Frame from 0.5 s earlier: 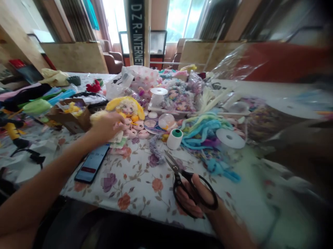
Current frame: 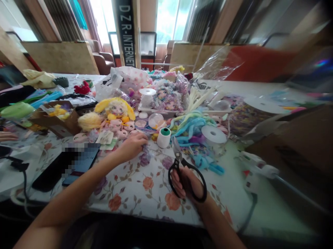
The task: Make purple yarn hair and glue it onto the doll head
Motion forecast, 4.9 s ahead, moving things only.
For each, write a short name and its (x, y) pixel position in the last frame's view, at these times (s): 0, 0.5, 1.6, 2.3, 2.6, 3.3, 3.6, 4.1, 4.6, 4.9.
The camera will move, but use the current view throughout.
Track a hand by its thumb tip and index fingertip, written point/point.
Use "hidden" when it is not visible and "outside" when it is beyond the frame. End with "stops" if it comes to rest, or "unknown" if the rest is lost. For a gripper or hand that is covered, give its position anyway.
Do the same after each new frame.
black-handled scissors: (183, 169) (155, 174) (153, 178) (153, 178) (152, 175) (163, 164) (162, 166) (162, 166) (162, 168) (167, 162)
fuzzy purple yarn piece: (146, 140) (143, 133) (153, 153) (145, 152) (144, 153) (133, 138) (136, 141) (137, 142) (138, 142) (138, 138)
left hand: (140, 146)/(147, 147) (140, 131)/(135, 131) (142, 140)/(137, 132) (150, 145)/(151, 145) (145, 144)/(146, 143) (140, 138)/(139, 139) (143, 141)/(143, 140) (144, 142)/(144, 142) (145, 142)/(146, 143) (143, 139)/(142, 140)
right hand: (184, 166)/(178, 182) (157, 178)/(159, 174) (150, 161)/(154, 164) (155, 164)/(155, 167) (155, 181)/(158, 176) (169, 163)/(165, 177) (159, 165)/(164, 181) (159, 164)/(162, 179) (156, 165)/(163, 180) (168, 160)/(164, 176)

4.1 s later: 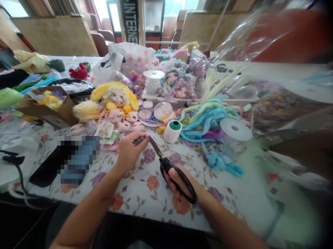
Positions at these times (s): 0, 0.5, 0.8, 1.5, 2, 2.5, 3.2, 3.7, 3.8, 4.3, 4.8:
black-handled scissors: (171, 170) (170, 172) (177, 165) (173, 170) (172, 171) (173, 169) (175, 170) (173, 170) (172, 169) (174, 168) (175, 167)
fuzzy purple yarn piece: (140, 140) (141, 140) (141, 135) (144, 133) (145, 132) (144, 136) (141, 137) (144, 137) stops
left hand: (148, 138)/(149, 137) (150, 138)/(151, 139) (148, 135)/(147, 135) (149, 137)/(146, 132) (145, 136)/(147, 134) (148, 136)/(146, 136) (147, 134)/(142, 131) (148, 137)/(148, 134) (148, 138)/(148, 135) stops
right hand: (168, 169)/(170, 182) (164, 169)/(170, 183) (179, 164)/(172, 179) (174, 166)/(170, 183) (174, 169)/(170, 184) (181, 162)/(168, 184) (179, 162)/(168, 183) stops

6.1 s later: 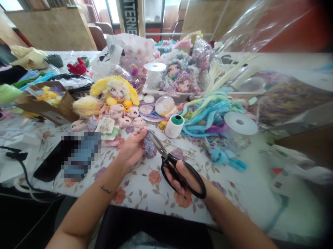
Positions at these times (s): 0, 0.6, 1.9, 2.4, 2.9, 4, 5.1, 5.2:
black-handled scissors: (174, 165) (175, 162) (175, 163) (175, 163) (181, 159) (176, 162) stops
right hand: (178, 160)/(169, 180) (177, 152)/(169, 175) (175, 155)/(169, 175) (176, 157)/(169, 176) (188, 154)/(173, 172) (169, 160)/(171, 176) (175, 158)/(168, 177) (175, 157)/(168, 177)

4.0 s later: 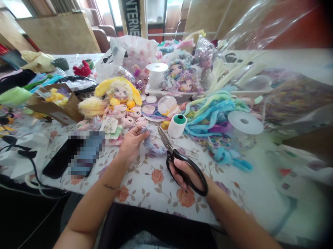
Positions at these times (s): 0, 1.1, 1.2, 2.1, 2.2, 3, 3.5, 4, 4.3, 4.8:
black-handled scissors: (178, 161) (177, 163) (177, 163) (177, 163) (177, 163) (176, 164) (176, 169) (176, 167) (176, 167) (181, 166)
left hand: (152, 132)/(147, 128) (152, 129)/(146, 127) (153, 130)/(146, 127) (155, 135)/(153, 130) (155, 134)/(154, 129) (154, 133)/(154, 132) (154, 135)/(153, 133) (153, 136)/(154, 134) (153, 136)/(153, 133) (151, 130)/(146, 128)
right hand: (171, 159)/(173, 175) (177, 156)/(170, 176) (177, 156)/(170, 176) (175, 158)/(171, 176) (174, 158)/(172, 176) (172, 161)/(176, 178) (171, 167)/(177, 182) (168, 165)/(178, 180) (173, 165)/(177, 179) (171, 169)/(184, 176)

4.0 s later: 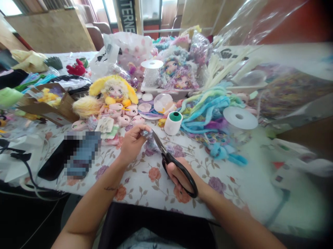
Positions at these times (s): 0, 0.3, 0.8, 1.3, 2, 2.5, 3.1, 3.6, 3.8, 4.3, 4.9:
black-handled scissors: (172, 165) (172, 164) (178, 163) (162, 168) (165, 170) stops
fuzzy purple yarn piece: (149, 140) (148, 139) (149, 139) (149, 141) (164, 147) (163, 147) (158, 138) (164, 145) (163, 144) (164, 141) (166, 141)
left hand: (150, 134)/(150, 132) (149, 134)/(149, 131) (147, 128)/(143, 126) (147, 129)/(142, 127) (163, 147)/(164, 141) (162, 142)/(161, 140) (151, 133)/(151, 132) (159, 146)/(160, 146) (158, 139)/(158, 139) (152, 132)/(152, 131) (154, 133)/(155, 132)
right hand: (164, 162)/(174, 177) (169, 163)/(174, 176) (168, 166)/(181, 173) (165, 168)/(165, 163) (168, 149)/(166, 145) (167, 150)/(165, 148) (164, 141)/(161, 139) (171, 142)/(167, 141) (169, 142)/(166, 141) (165, 143)/(164, 143) (166, 141)/(166, 145)

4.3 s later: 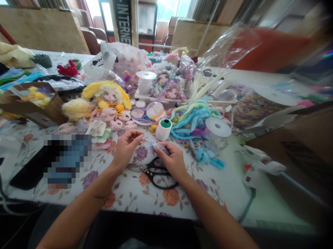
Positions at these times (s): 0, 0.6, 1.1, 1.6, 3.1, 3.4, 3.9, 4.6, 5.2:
fuzzy purple yarn piece: (155, 145) (156, 146) (156, 151) (154, 152) (159, 149) (161, 150) (157, 148) (143, 147) (147, 149)
left hand: (144, 136)/(144, 135) (146, 138)/(147, 137) (146, 138)/(145, 139) (150, 142)/(149, 141) (157, 152)/(160, 141) (151, 143)/(151, 142) (148, 141)/(149, 139) (145, 149)/(145, 143) (140, 143)/(137, 148)
right hand: (156, 147)/(155, 148) (157, 145)/(156, 149) (158, 144)/(158, 148) (159, 143)/(160, 146) (157, 149)/(156, 149) (157, 149)/(155, 147) (161, 147)/(161, 150) (153, 145)/(148, 143) (154, 146)/(152, 138)

